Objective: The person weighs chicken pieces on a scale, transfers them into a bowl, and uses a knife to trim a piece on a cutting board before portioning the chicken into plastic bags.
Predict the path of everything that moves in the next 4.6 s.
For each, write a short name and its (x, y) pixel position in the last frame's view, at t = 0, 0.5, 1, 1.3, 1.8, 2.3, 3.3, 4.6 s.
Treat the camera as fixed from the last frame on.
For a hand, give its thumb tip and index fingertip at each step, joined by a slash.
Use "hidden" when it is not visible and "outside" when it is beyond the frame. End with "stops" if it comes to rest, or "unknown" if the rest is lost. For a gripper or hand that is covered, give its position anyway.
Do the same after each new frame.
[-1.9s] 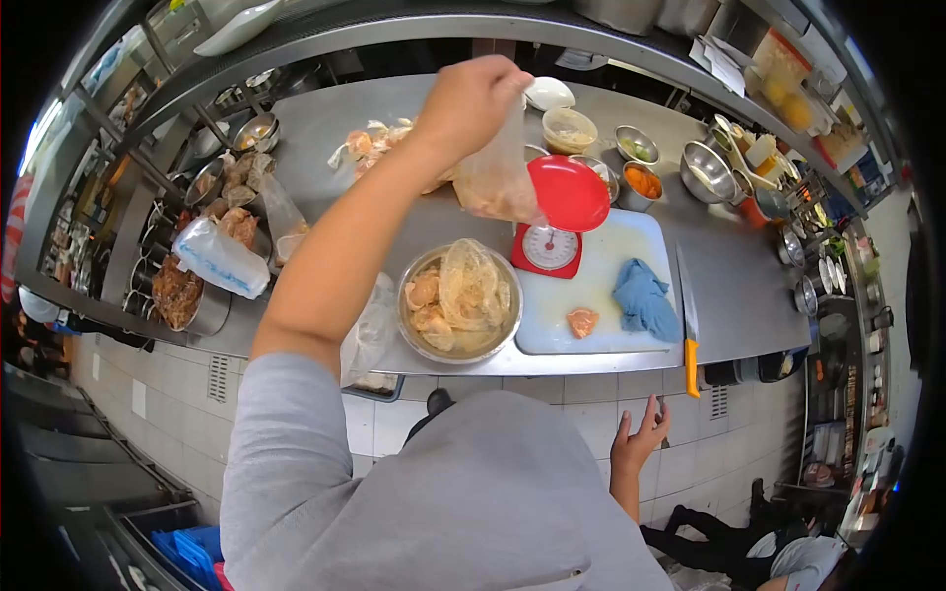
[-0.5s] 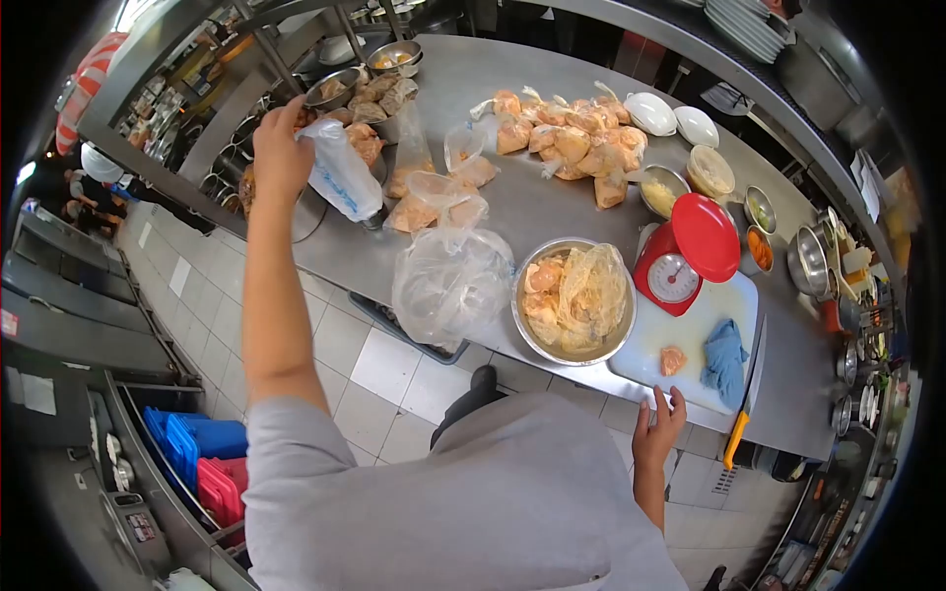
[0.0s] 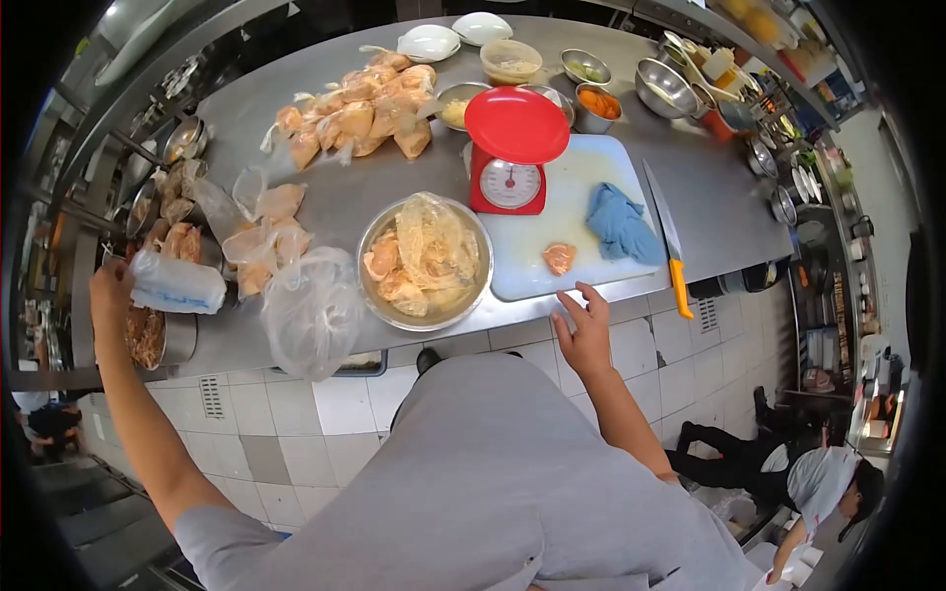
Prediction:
clear plastic portion bag: hidden (111, 261) (369, 243) (439, 261) (439, 295) (448, 274) (542, 255) (537, 249)
left hand: (128, 270)/(127, 266) (85, 251)/(83, 252) (261, 247)/(273, 240) (335, 235)/(346, 229) (387, 263)/(365, 244) (413, 280)/(417, 263) (395, 258)/(395, 231) (401, 254)/(390, 235)
right hand: (558, 313)/(561, 291) (560, 317)/(562, 297) (484, 295)/(485, 252) (511, 236)/(486, 222) (481, 296)/(471, 271) (465, 315)/(450, 280) (559, 265)/(556, 241) (555, 270)/(553, 247)

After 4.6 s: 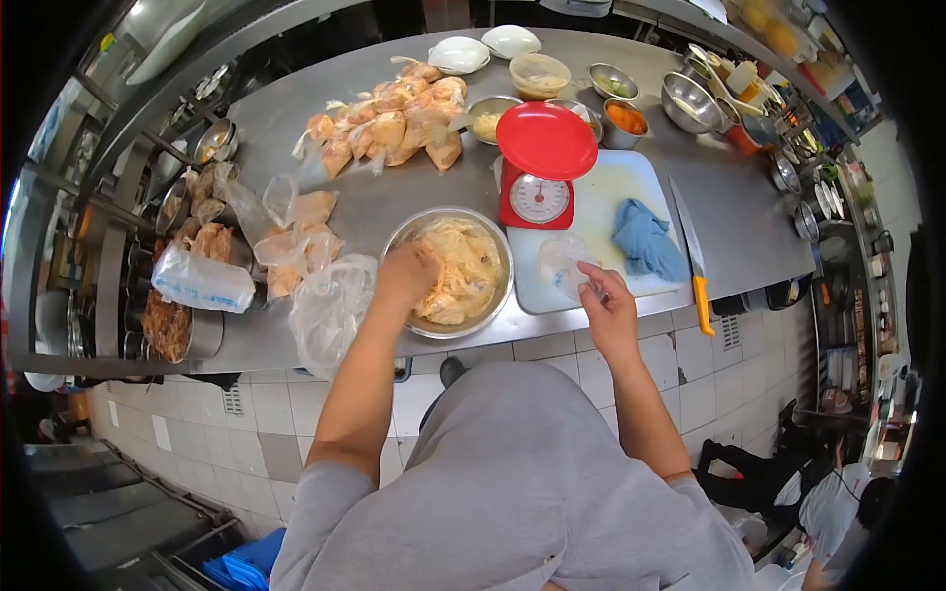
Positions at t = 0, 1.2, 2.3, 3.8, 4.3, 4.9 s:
clear plastic portion bag: (563, 264) (522, 264) (467, 282) (562, 124) (557, 136) (569, 148)
handful of raw chicken pieces: (424, 263) (419, 257) (442, 290) (580, 115) hidden hidden
left hand: (431, 264)/(420, 246) (421, 256)/(412, 241) (440, 268)/(455, 263) (599, 108)/(592, 109) (551, 105)/(549, 89) (564, 153)/(566, 131)
right hand: (581, 286)/(579, 263) (536, 281)/(536, 257) (478, 288)/(457, 238) (597, 122)/(579, 96) (603, 123)/(586, 98) (618, 146)/(617, 122)

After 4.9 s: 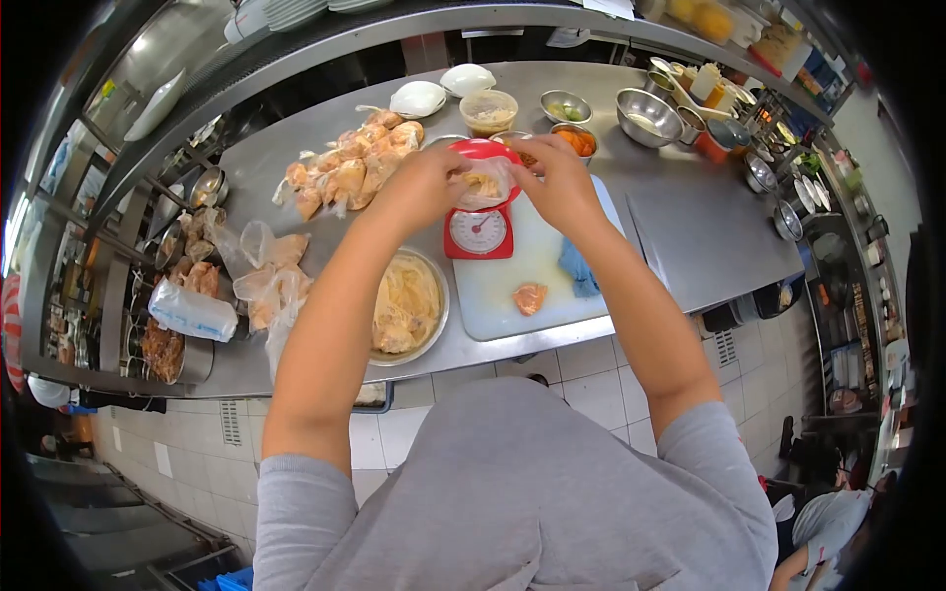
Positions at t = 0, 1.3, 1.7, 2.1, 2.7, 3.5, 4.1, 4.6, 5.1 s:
clear plastic portion bag: (483, 179) (466, 195) (466, 195) (466, 195) (466, 195) (466, 195) (493, 176) (476, 181) (484, 179)
knife with orange handle: (645, 244) (645, 244) (645, 244) (645, 244) (657, 270) (603, 338) (606, 285) (635, 282) (673, 269)
large raw chicken piece with skin: (399, 318) (352, 281) (356, 295) (387, 303) stops
left hand: (460, 184)/(465, 163) (335, 261)/(343, 258) (348, 255)/(359, 259) (467, 279)/(465, 270) (527, 293)/(517, 285) (510, 301)/(510, 285) (486, 169)/(480, 154) (449, 190)/(438, 180) (459, 176)/(446, 167)
right hand: (513, 169)/(513, 146) (553, 303)/(559, 282) (555, 303)/(561, 286) (572, 294)/(575, 278) (659, 312)/(670, 282) (606, 400)/(610, 372) (613, 344)/(605, 317) (643, 350)/(637, 316) (674, 324)/(675, 296)

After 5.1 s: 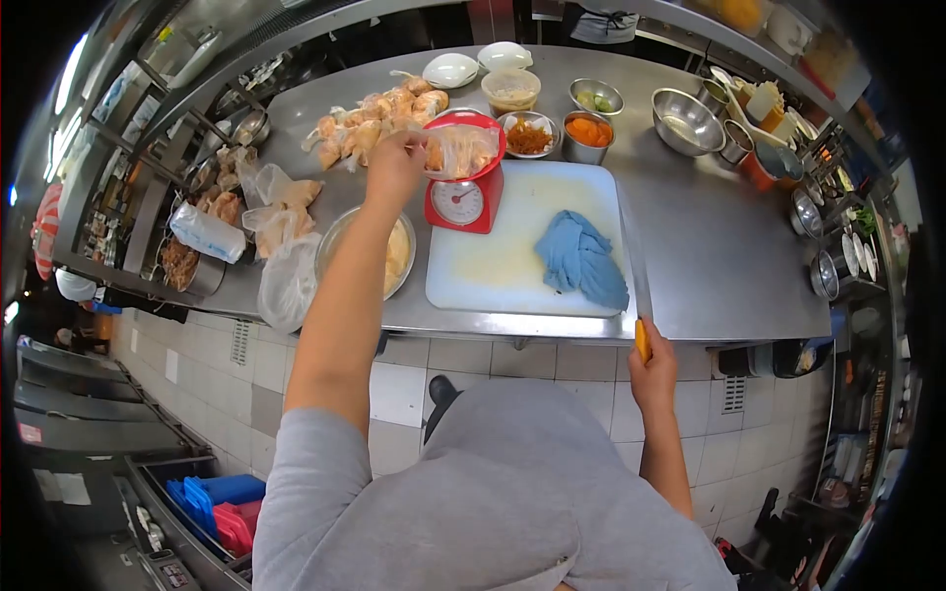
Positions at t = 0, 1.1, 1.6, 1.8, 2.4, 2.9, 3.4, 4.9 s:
clear bag of chicken: (293, 226) (293, 226) (293, 226) (293, 226) (293, 226) (293, 226) (293, 226) (441, 131)
clear plastic portion bag: (458, 151) (467, 131) (470, 137) (459, 120) (431, 188) (419, 240) (332, 135) (322, 168)
left hand: (423, 144)/(415, 135) (461, 81)/(457, 78) (455, 104)/(445, 106) (450, 47)/(444, 48) (466, 120)/(458, 122) (435, 172)/(430, 167) (339, 134)/(338, 143) (428, 115)/(427, 116)
right hand: (636, 346)/(647, 315) (640, 344)/(649, 314) (639, 345)/(648, 312) (639, 344)/(647, 310) (637, 342)/(646, 308) (639, 328)/(642, 298) (605, 329)/(624, 299) (602, 355)/(622, 334)

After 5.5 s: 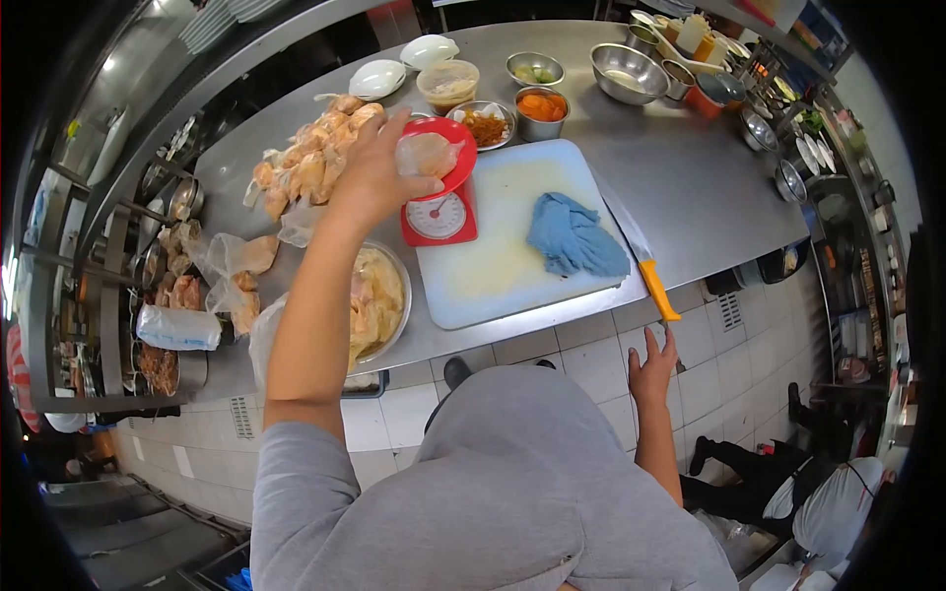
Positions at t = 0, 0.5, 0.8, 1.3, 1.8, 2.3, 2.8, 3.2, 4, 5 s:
clear bag of chicken: (427, 155) (340, 159) (250, 272) stops
clear plastic portion bag: (300, 226) (300, 226) (300, 226) (301, 227) (291, 193) (400, 153) (421, 158) (426, 158) stops
left hand: (431, 183)/(403, 108) (297, 130)/(295, 132) (227, 228)/(225, 231) (288, 219)/(284, 221) (270, 145)/(279, 155) (373, 90)/(384, 101) (387, 141)/(400, 135) (400, 138)/(404, 133) (419, 164)/(417, 159) (416, 147)/(417, 149)
right hand: (634, 350)/(648, 325) (629, 339)/(643, 313) (626, 341)/(639, 314) (599, 323)/(609, 293) (597, 338)/(608, 312) (611, 350)/(624, 325) (622, 344)/(635, 321) (623, 340)/(635, 317) (620, 346)/(634, 324) (622, 348)/(636, 327)

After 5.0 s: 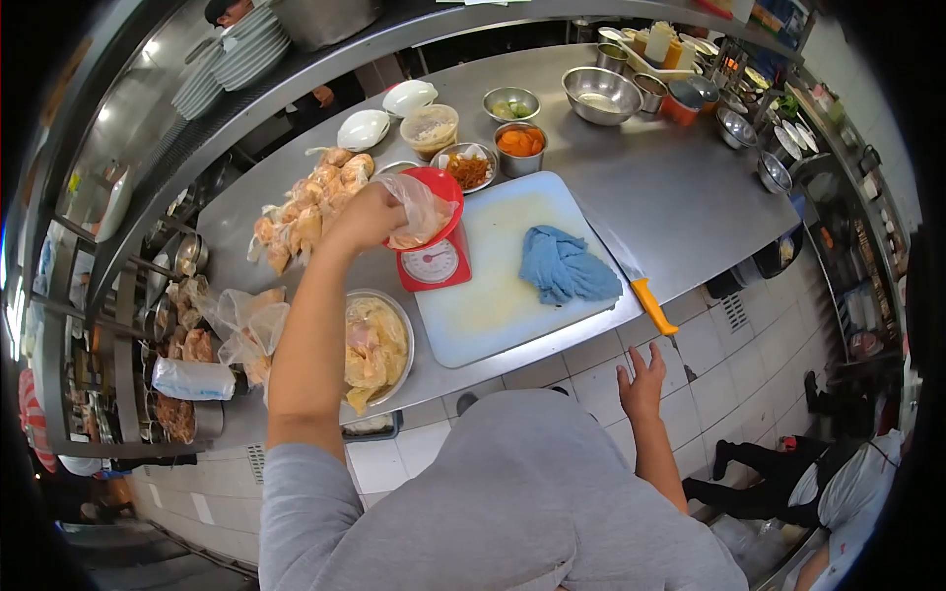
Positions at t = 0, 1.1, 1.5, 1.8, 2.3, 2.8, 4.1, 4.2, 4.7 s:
clear plastic portion bag: (417, 210) (405, 223) (407, 217) (387, 212) (421, 213) (434, 195) (382, 217) stops
left hand: (401, 200)/(403, 201) (395, 259)/(396, 251) (398, 219)/(377, 198) (387, 217)/(367, 190) (396, 275)/(363, 234) (445, 283)/(420, 238) (394, 235)/(394, 238) (385, 236)/(388, 239) (384, 241)/(388, 241)
right hand: (622, 367)/(633, 345) (421, 215)/(421, 176) (425, 204)/(416, 176) (397, 214)/(387, 207) (427, 201)/(432, 189) (435, 171)/(441, 165) (410, 228)/(412, 215) stops

